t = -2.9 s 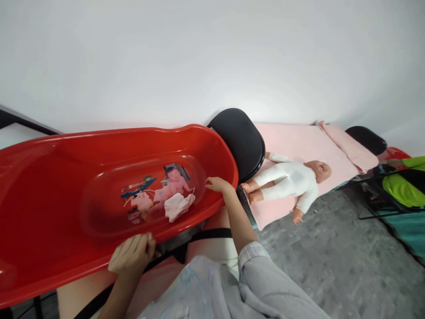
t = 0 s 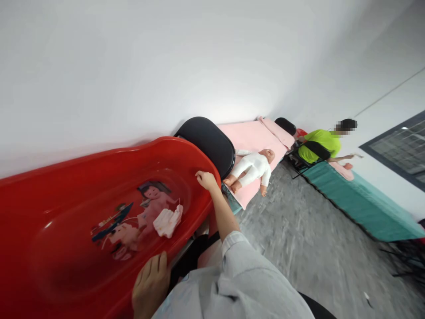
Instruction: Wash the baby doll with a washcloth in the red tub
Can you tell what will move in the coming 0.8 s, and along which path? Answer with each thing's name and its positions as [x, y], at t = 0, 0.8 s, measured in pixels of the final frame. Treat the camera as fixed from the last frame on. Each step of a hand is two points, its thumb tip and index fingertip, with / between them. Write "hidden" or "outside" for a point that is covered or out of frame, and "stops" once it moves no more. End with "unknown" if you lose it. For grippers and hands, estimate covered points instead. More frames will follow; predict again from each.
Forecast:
left hand: [164, 263]/[169, 242] [180, 237]/[173, 230]

